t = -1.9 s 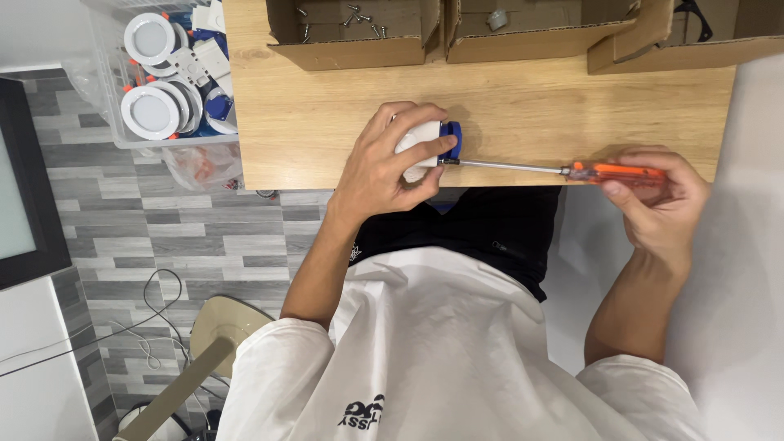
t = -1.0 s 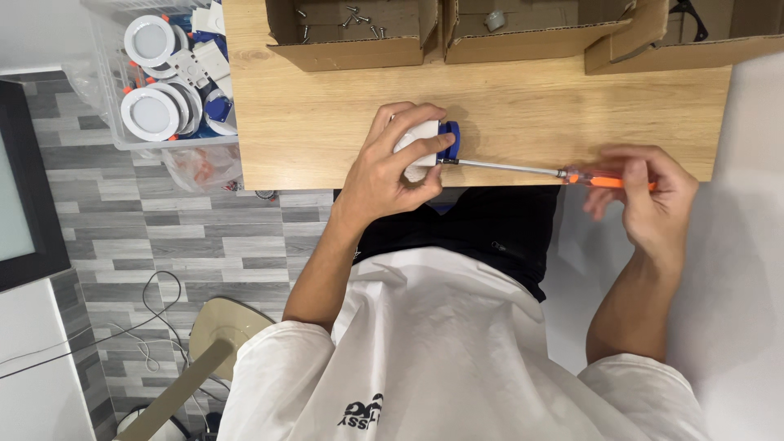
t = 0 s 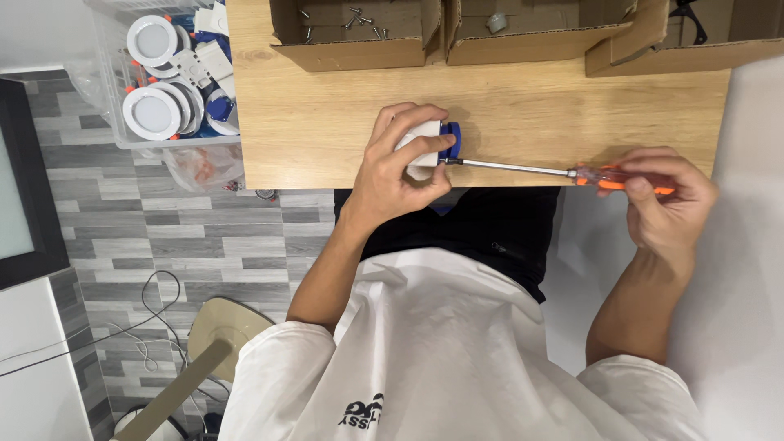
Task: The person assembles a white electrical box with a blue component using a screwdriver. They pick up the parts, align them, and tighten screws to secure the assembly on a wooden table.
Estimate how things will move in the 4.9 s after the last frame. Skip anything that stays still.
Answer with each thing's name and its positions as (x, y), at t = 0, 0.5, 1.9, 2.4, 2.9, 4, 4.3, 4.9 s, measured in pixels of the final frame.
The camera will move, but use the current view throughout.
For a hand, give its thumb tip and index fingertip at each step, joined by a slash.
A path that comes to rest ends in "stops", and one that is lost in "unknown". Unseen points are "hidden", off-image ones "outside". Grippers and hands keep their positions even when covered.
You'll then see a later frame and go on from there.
orange-handled screwdriver: (576, 174) (593, 187) (596, 162) (581, 166) (573, 186) (562, 189) stops
white electrical box: (419, 147) (416, 151) (417, 148) (420, 159) (419, 166) stops
blue socket with flip lid: (451, 141) (443, 146) (447, 147) (445, 151) (443, 160) stops
left hand: (442, 158)/(450, 143) (451, 165)/(448, 162) (458, 175)/(434, 123) (457, 180)/(437, 155) (454, 189)/(445, 161) stops
right hand: (633, 178)/(631, 167) (655, 207)/(660, 193) (666, 184)/(663, 172) (653, 173)/(647, 167) (642, 188)/(642, 182) (610, 185)/(603, 182) (606, 189)/(601, 181) (604, 199)/(601, 180)

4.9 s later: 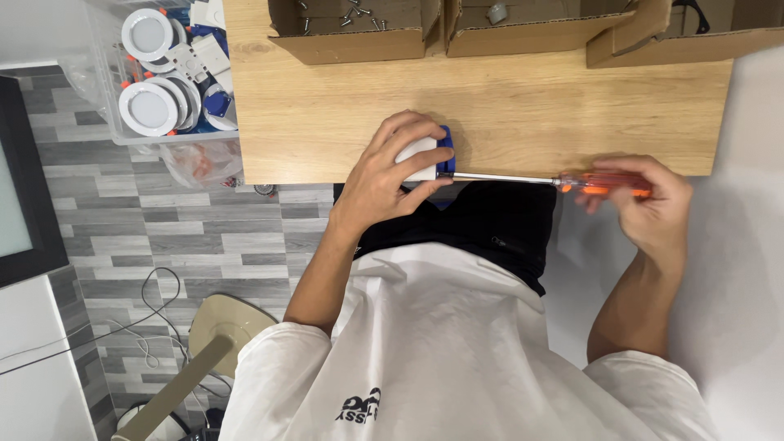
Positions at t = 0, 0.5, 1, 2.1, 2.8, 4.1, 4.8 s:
left hand: (452, 178)/(450, 156) (452, 178)/(450, 156) (451, 178)/(450, 156) (451, 177)/(449, 157) (452, 177)/(449, 156) (443, 175)/(448, 158) (435, 174)/(446, 157)
right hand: (605, 191)/(601, 171) (592, 215)/(613, 177) (597, 194)/(613, 177) (609, 181)/(610, 170) (600, 193)/(619, 172) (612, 169)/(605, 166) (605, 177)/(607, 166)

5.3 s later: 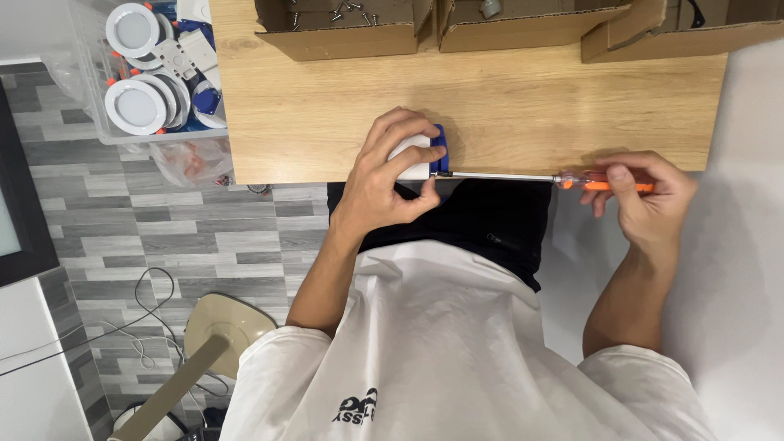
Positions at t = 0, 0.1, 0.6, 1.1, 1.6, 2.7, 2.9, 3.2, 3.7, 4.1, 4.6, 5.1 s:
orange-handled screwdriver: (557, 179) (559, 179) (558, 180) (569, 184) (579, 188) (570, 121) (559, 118) stops
white electrical box: (410, 156) (411, 156) (409, 156) (409, 157) (410, 148) (417, 167) (417, 167) (425, 161) (419, 144) (390, 125) stops
blue socket with flip lid: (440, 148) (440, 148) (439, 148) (438, 149) (438, 145) (447, 166) (447, 166) (445, 164) (444, 152) (460, 181) (447, 217) (449, 228)
black rubber gasket: hidden hidden hidden hidden hidden hidden hidden hidden hidden (462, 182) (447, 220) (460, 229)
left hand: (430, 172)/(441, 154) (430, 172)/(441, 155) (428, 171)/(440, 155) (435, 170)/(438, 156) (444, 170)/(440, 172) (383, 47)/(367, 47) (441, 139)/(427, 129) (437, 141)/(433, 133) (418, 128)/(426, 131) (413, 148)/(404, 132) (418, 203)/(449, 189) (423, 206)/(449, 199)
right hand: (611, 165)/(603, 164) (607, 170)/(606, 166) (610, 170)/(601, 166) (615, 189)/(619, 177) (629, 199)/(636, 189) (584, 137)/(602, 125) (567, 137)/(584, 120) (454, 205)/(462, 138) (432, 180)/(439, 119) (443, 210)/(468, 139) (438, 254)/(454, 209) (472, 233)/(468, 231)

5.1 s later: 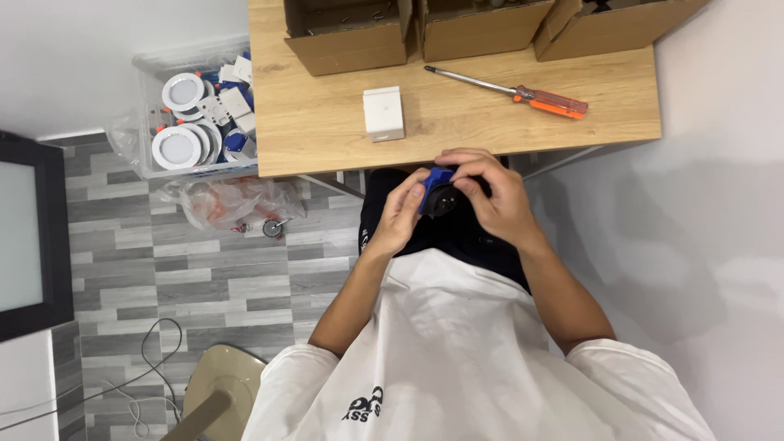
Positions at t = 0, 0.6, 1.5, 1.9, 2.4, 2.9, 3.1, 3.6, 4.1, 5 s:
orange-handled screwdriver: (514, 92) (514, 92) (494, 84) (500, 134) (471, 219) (470, 219) (471, 216) (470, 216) (469, 229) (467, 210)
blue socket with flip lid: (439, 194) (400, 186) (415, 187) (414, 178) (429, 172) (431, 171) (433, 170) (436, 166) (434, 166) (434, 160)
black rubber gasket: (448, 191) (613, 77) hidden hidden hidden hidden hidden hidden hidden hidden
left hand: (416, 183)/(439, 178) (381, 187)/(404, 168) (424, 206)/(403, 174) (438, 192)/(411, 155) (452, 167)/(437, 149) (450, 160)/(445, 148) (454, 162)/(445, 149) (418, 160)/(448, 154) (415, 155)/(446, 153) (429, 172)/(445, 146)
right hand: (455, 178)/(452, 181) (648, 76)/(637, 76) (489, 85)/(495, 76) (508, 150)/(498, 133) (478, 229)/(468, 203) (473, 227)/(462, 202) (476, 223)/(465, 199) (477, 224)/(465, 202) (473, 230)/(457, 206) (472, 220)/(461, 199)

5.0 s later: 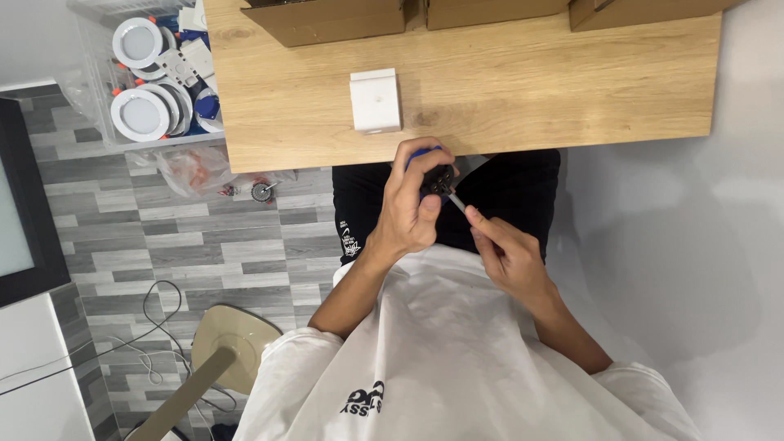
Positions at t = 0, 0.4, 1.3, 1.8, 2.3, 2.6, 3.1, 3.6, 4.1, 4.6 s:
orange-handled screwdriver: (472, 218) (469, 235) (463, 225) (462, 226) (458, 253) (460, 257) (473, 225) (531, 125) (542, 106) (550, 110)
blue socket with flip lid: (436, 175) (435, 180) (429, 180) (432, 180) (430, 186) (431, 193) (402, 187) (404, 206) (413, 215) (424, 212)
left hand: (430, 198)/(451, 155) (420, 192)/(452, 161) (410, 210)/(442, 157) (411, 224)/(447, 160) (394, 222)/(446, 167) (398, 213)/(449, 175) (387, 206)/(407, 166) (408, 238)/(409, 172) (419, 247)/(418, 192) (402, 193)/(438, 186)
right hand: (477, 229)/(466, 208) (473, 238)/(457, 215) (470, 234)/(454, 211) (466, 238)/(453, 213) (466, 255)/(448, 232) (467, 258)/(449, 236) (482, 232)/(465, 207) (529, 121)/(517, 110) (526, 101)/(515, 94) (427, 231)/(435, 191)

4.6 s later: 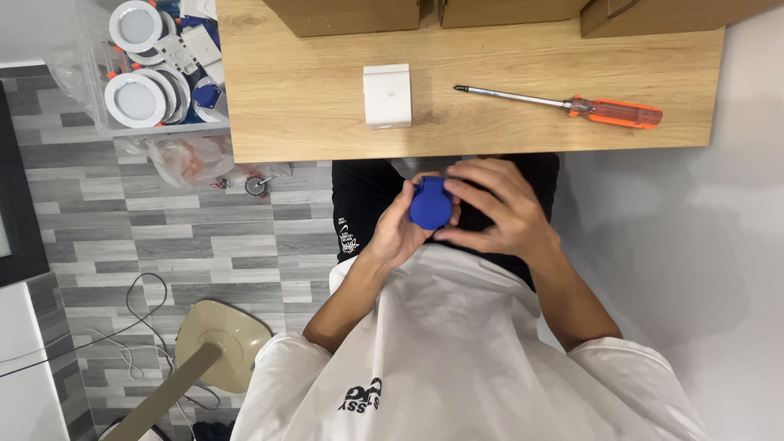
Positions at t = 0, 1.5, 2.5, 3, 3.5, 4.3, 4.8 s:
blue socket with flip lid: (430, 205) (439, 215) (433, 209) (440, 203) (439, 205) (444, 192) (448, 193)
left hand: (407, 186)/(443, 181) (412, 181)/(453, 201) (406, 179)/(439, 187) (433, 203)/(441, 172) (462, 235)/(441, 174) (439, 209)/(440, 172) (437, 208)/(436, 166)
right hand: (435, 223)/(445, 183) (491, 164)/(472, 186) (427, 228)/(441, 188) (456, 228)/(462, 181) (465, 200)/(459, 176) (469, 197)/(462, 168) (466, 201)/(466, 175)

